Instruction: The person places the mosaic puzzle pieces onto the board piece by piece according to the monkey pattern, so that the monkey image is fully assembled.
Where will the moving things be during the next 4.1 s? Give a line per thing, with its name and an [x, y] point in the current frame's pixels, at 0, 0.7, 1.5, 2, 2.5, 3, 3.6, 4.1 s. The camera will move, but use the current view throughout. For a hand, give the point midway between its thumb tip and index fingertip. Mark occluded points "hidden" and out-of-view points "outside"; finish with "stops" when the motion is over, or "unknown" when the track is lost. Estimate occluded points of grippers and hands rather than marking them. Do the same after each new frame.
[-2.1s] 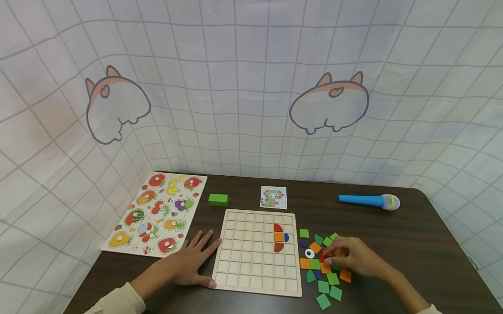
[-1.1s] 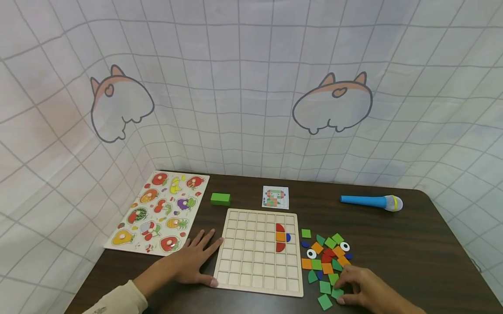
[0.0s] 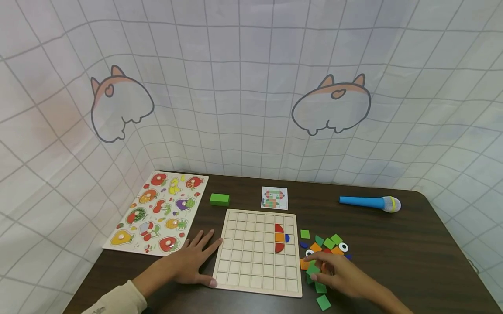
green square tile: [313, 270] [277, 249] [269, 247] stops
right hand: [304, 265] [273, 245] [266, 244] [266, 243] [291, 231] [319, 240] [305, 250] [303, 251]

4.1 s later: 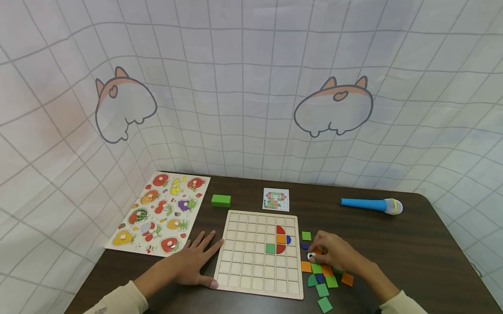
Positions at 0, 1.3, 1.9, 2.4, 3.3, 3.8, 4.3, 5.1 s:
round white eye piece: [312, 256] [277, 240] [270, 236] stops
right hand: [305, 253] [273, 239] [267, 233] [266, 234] [267, 235] [280, 226] [323, 229] [331, 234]

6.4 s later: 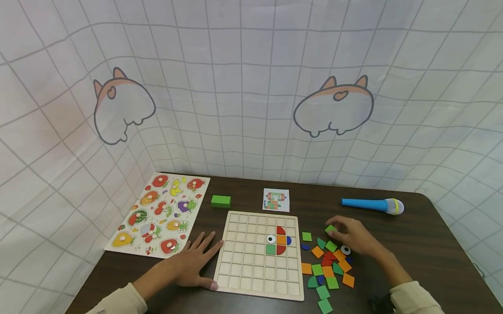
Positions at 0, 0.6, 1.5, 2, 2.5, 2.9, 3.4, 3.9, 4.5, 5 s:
light green square tile: [331, 230] [286, 228] [271, 229] stops
light green square tile: [307, 236] [307, 236] [307, 236] [307, 236] [307, 236] [307, 236] [305, 233] [284, 229] [267, 228] [263, 228]
right hand: [323, 226] [281, 225] [269, 226] [292, 219] [302, 232] [300, 233] [296, 230] [281, 227] [266, 226] [261, 226]

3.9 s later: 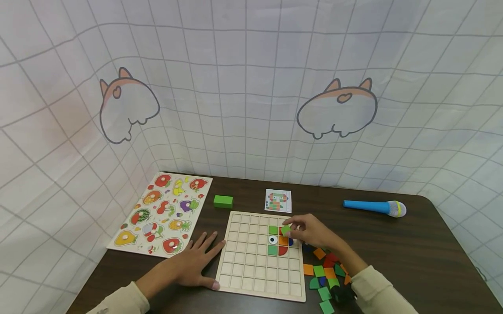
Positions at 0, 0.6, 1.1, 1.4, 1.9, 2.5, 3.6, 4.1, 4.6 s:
light green square tile: [286, 230] [269, 229] [265, 229] stops
right hand: [283, 227] [268, 227] [263, 227] [261, 226] [262, 227] [262, 226] [324, 240] stops

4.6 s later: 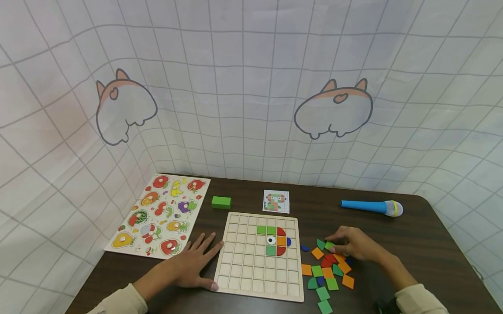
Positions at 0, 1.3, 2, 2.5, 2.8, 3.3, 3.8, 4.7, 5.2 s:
light green square tile: [329, 246] [288, 224] [259, 226] [252, 228] stops
right hand: [323, 240] [284, 222] [257, 224] [252, 226] [252, 227] [268, 219] [311, 237] [321, 247] [322, 247]

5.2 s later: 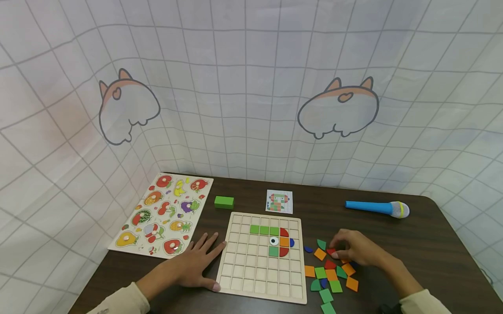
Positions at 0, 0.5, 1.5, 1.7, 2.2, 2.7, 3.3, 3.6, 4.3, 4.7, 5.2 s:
red quarter-circle tile: [331, 251] [331, 252] [309, 234] [293, 231] [265, 227] [250, 224] [244, 228] stops
right hand: [326, 248] [324, 249] [300, 233] [285, 231] [261, 226] [247, 224] [246, 226] [247, 225] [286, 218] [314, 230] [306, 242]

